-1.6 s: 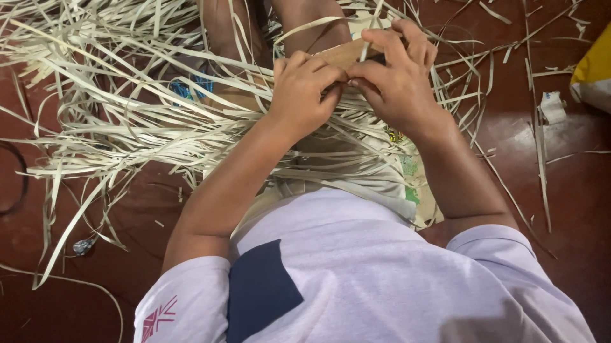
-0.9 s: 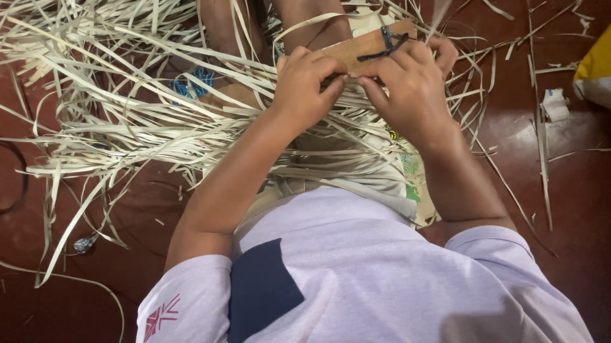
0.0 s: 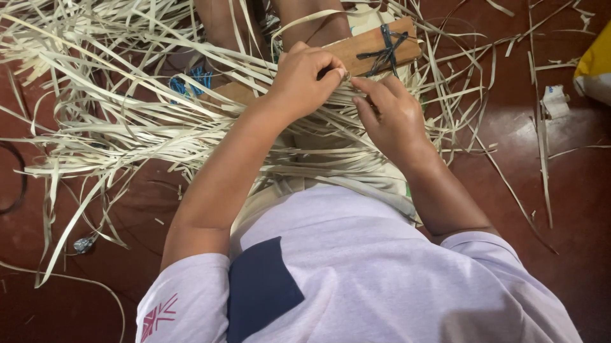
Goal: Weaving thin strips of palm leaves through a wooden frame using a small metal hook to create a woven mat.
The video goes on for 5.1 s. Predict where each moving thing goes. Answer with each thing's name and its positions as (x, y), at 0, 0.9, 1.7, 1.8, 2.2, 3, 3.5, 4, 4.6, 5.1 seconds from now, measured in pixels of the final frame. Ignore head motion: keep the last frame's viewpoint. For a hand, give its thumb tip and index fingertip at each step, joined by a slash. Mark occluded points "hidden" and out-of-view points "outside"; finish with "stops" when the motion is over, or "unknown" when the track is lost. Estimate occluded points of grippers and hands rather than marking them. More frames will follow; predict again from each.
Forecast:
wooden frame tied with dark cord: (351, 54) (351, 58) (352, 54) (352, 54) (349, 61) (336, 66) (336, 63) (335, 63) (339, 60) (342, 59)
partly woven mat of palm leaf strips: (336, 110) (341, 112) (343, 113) (342, 113) (346, 116) (349, 125) (348, 125) (352, 127) (340, 132) (336, 129)
left hand: (338, 72)/(338, 78) (342, 82)/(342, 83) (342, 87)/(345, 78) (342, 87)/(345, 78) (349, 98)/(350, 94) (349, 103)/(352, 98) (351, 96)/(355, 92) (355, 97)/(354, 97) (348, 95)/(342, 98) (346, 93)/(343, 91)
right hand: (358, 98)/(355, 80) (376, 93)/(359, 80) (371, 88)/(357, 76) (370, 87)/(361, 75) (370, 118)/(370, 115) (360, 100)/(360, 96) (359, 107)/(361, 106) (371, 101)/(364, 108) (359, 99)/(359, 97) (363, 106)/(371, 100)

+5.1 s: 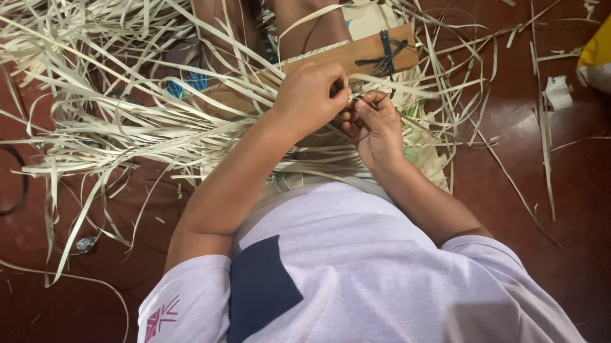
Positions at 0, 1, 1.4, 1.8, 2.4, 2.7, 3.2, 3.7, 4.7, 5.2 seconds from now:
wooden frame tied with dark cord: (339, 57) (335, 60) (326, 64) (320, 72) (313, 67) (304, 73) (321, 60) (314, 53) (311, 76) (311, 75)
partly woven mat of palm leaf strips: (334, 129) (337, 131) (341, 130) (344, 135) (332, 104) (311, 110) (324, 102) (319, 97) (322, 117) (336, 108)
left hand: (344, 92)/(340, 89) (353, 91)/(346, 86) (343, 113)/(345, 98) (343, 111)/(342, 110) (328, 135)/(323, 93) (311, 171)/(299, 128) (312, 91)/(305, 56) (303, 84)/(285, 35) (304, 132)/(269, 80) (338, 143)/(339, 112)
right hand: (361, 105)/(369, 98) (350, 110)/(356, 92) (353, 112)/(359, 103) (362, 100)/(355, 105) (346, 91)/(349, 104) (347, 86)/(351, 95) (350, 80)/(351, 92) (339, 80)/(346, 72) (327, 113)/(343, 93) (338, 113)/(344, 103)

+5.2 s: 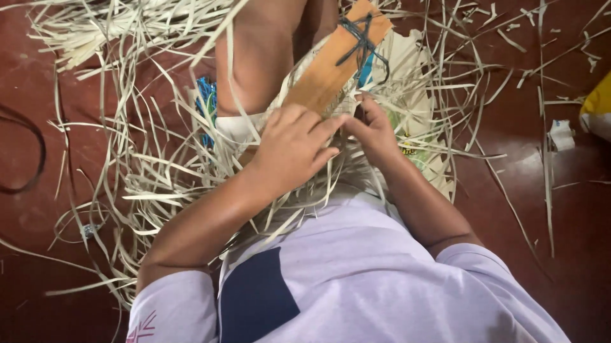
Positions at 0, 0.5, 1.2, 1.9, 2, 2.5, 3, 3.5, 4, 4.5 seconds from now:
partly woven mat of palm leaf strips: (342, 114) (342, 112) (340, 113) (339, 112) (339, 112) (338, 111) (344, 109) (347, 103) stops
left hand: (340, 148)/(343, 118) (336, 130)/(346, 122) (353, 154)/(329, 148) (342, 151)/(336, 148) (342, 150)/(337, 148) (337, 151)/(333, 148) (342, 146)/(339, 138) (347, 145)/(353, 106) (347, 145)/(352, 107) (344, 135)/(351, 102)
right hand: (344, 120)/(351, 111) (354, 118)/(352, 104) (347, 121)/(352, 104) (344, 106)/(347, 114) (344, 106)/(347, 113) (345, 104)/(346, 111) (353, 123)/(352, 118) (353, 120)/(355, 105) (351, 122)/(354, 104) (368, 96)/(359, 96)

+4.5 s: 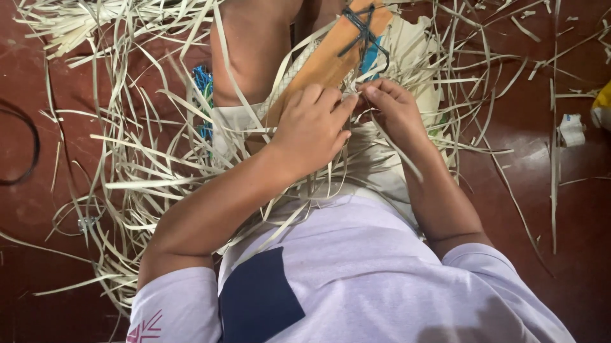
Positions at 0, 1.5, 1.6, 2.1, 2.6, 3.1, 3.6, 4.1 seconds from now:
wooden frame tied with dark cord: (324, 70) (325, 68) (325, 69) (339, 51) (337, 54) stops
partly woven mat of palm leaf strips: (349, 93) (348, 99) (347, 97) (348, 108) stops
left hand: (347, 131)/(355, 97) (345, 123)/(355, 103) (347, 120)/(355, 97) (345, 95)/(350, 82) (342, 95)/(340, 90) (334, 100)/(350, 95) (342, 117)/(345, 101) (342, 108)/(344, 92)
right hand: (372, 90)/(362, 90) (358, 92)/(366, 77) (358, 91)/(367, 76) (363, 95)/(370, 82) (355, 111)/(361, 88) (359, 100)/(365, 92) (359, 110)/(362, 85) (359, 110)/(361, 84)

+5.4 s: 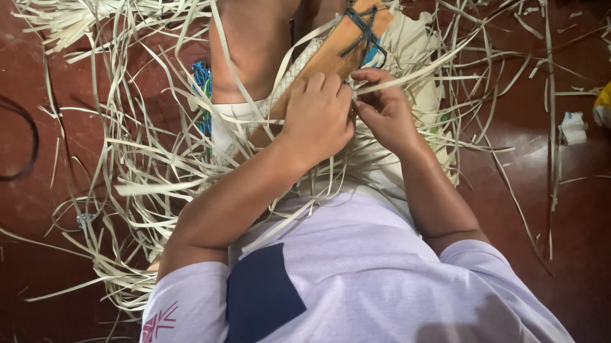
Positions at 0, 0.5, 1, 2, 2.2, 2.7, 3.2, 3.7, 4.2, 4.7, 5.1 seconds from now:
left hand: (347, 114)/(340, 99) (343, 101)/(336, 99) (340, 89)/(336, 91) (349, 103)/(351, 104) (347, 104)/(351, 103) (367, 109)/(373, 100) (344, 91)/(345, 86) (342, 89)/(336, 85) (347, 95)/(337, 91) (348, 95)/(336, 96) (349, 94)/(339, 92)
right hand: (357, 104)/(356, 71) (360, 99)/(357, 66) (358, 99)/(368, 75) (364, 97)/(369, 86) (363, 95)/(366, 87) (355, 92)/(361, 80) (358, 96)/(366, 86) (357, 94)/(362, 76) (359, 98)/(358, 93) stops

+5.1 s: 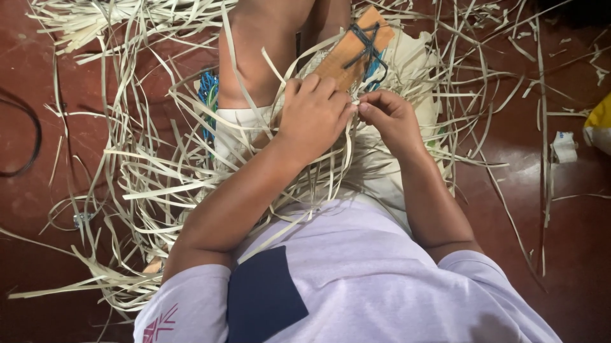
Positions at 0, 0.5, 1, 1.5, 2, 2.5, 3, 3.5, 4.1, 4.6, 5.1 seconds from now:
wooden frame tied with dark cord: (339, 65) (339, 63) (338, 63) (339, 61) (342, 57) (344, 56) (339, 63) (339, 63) (345, 54) (350, 59) (334, 74)
left hand: (352, 103)/(343, 101) (351, 101)/(343, 98) (348, 104)/(346, 98) (351, 99)/(342, 100) (349, 101)/(345, 101) (348, 101)/(339, 95) (330, 93)/(321, 84) (340, 99)/(324, 104) (346, 98)/(348, 89) (329, 93)/(340, 83) (346, 127)/(351, 110)
right hand: (361, 108)/(360, 102) (357, 111)/(358, 105) (357, 109)/(358, 104) (356, 108)/(357, 103) (358, 107)/(361, 96) (358, 103)/(364, 95) (366, 100)/(366, 89) (361, 101)/(368, 87) (356, 105)/(359, 93) (361, 101)/(363, 98) (388, 93)/(384, 88)

